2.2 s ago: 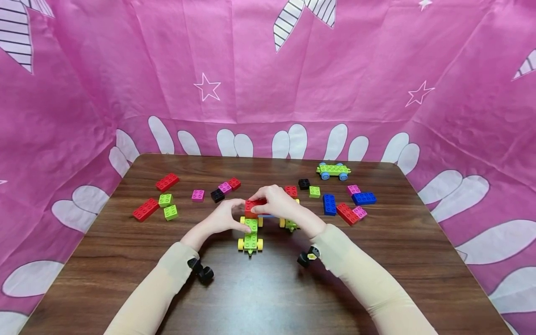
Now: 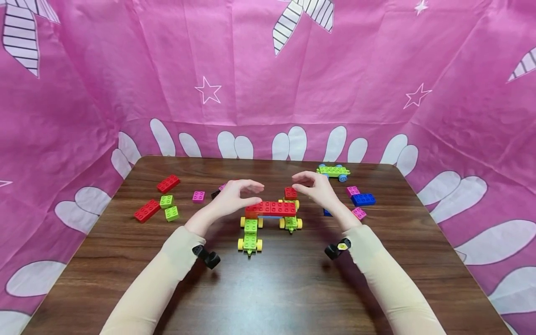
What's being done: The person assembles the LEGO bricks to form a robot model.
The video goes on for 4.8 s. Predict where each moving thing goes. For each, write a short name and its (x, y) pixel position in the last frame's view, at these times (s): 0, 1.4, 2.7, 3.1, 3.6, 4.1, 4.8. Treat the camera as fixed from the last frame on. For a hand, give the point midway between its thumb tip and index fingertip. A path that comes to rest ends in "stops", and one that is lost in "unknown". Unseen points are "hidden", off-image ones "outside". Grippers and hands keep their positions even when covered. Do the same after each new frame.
green yellow-wheeled base with small red brick: (291, 214) (290, 214) (288, 223) stops
left hand: (268, 196) (288, 211) (283, 203) (284, 204) (286, 204) (287, 204) (294, 204)
right hand: (298, 183) (297, 194) (294, 206) stops

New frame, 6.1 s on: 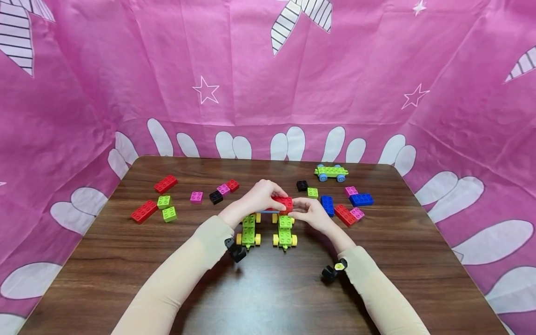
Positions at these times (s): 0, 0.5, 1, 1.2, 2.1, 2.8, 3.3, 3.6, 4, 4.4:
left hand: (293, 205) (293, 205) (293, 206) (293, 205) (293, 205) (288, 198) (254, 182) (232, 184) (222, 192) (221, 195)
right hand: (293, 211) (293, 210) (293, 210) (293, 210) (294, 210) (293, 206) (287, 198) (283, 198) (278, 199) (274, 202)

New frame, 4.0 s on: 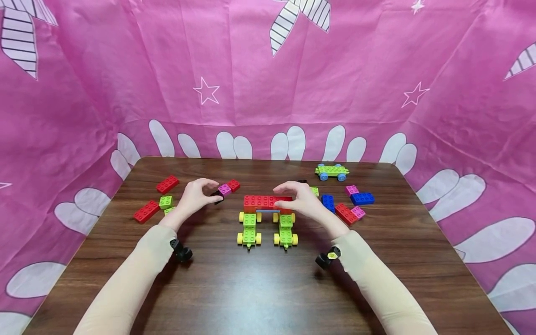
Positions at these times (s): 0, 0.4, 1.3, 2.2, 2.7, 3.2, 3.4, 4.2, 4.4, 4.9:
black square brick: (218, 195) (218, 196) (219, 199) (222, 200) (232, 190) (237, 193) (239, 195) (242, 198) stops
left hand: (223, 192) (222, 194) (225, 201) (228, 201) (239, 190) (245, 194) (247, 197) stops

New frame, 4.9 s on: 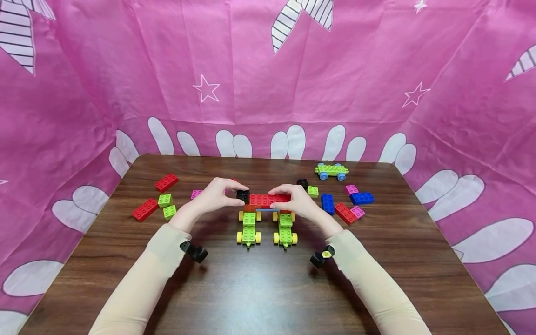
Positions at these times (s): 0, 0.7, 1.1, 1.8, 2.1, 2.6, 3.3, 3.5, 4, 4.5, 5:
left hand: (250, 198) (251, 199) (251, 199) (252, 198) (257, 195) (273, 192) (287, 199) (286, 201) stops
right hand: (274, 200) (274, 200) (274, 200) (274, 200) (276, 197) (291, 183) (307, 176) (308, 178) (308, 181) (306, 183) (303, 183)

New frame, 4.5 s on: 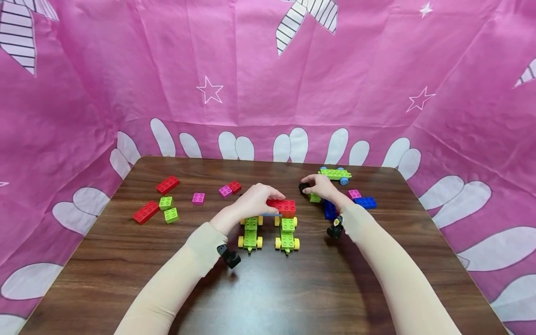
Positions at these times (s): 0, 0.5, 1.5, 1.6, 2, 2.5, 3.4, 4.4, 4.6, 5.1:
black square brick: (304, 188) (303, 188) (303, 184) (303, 185) (302, 194) (300, 201) stops
right hand: (308, 187) (306, 187) (307, 184) (307, 186) (304, 194) (302, 202) (299, 203) stops

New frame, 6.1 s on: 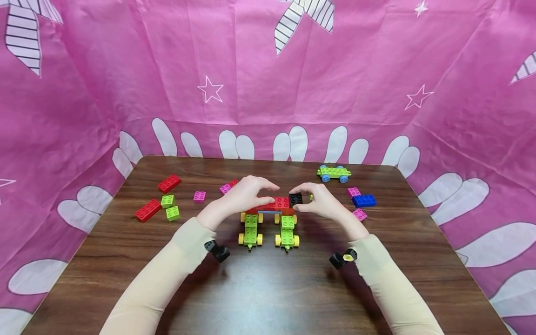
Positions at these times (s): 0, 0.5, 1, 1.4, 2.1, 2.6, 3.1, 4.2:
lime green square brick: (173, 213) (173, 213) (173, 213) (173, 213) (173, 213) (173, 210) (174, 211) (197, 195)
left hand: (281, 196) (251, 186) (213, 188) (194, 198) (183, 209) (180, 212) (179, 212) (203, 196)

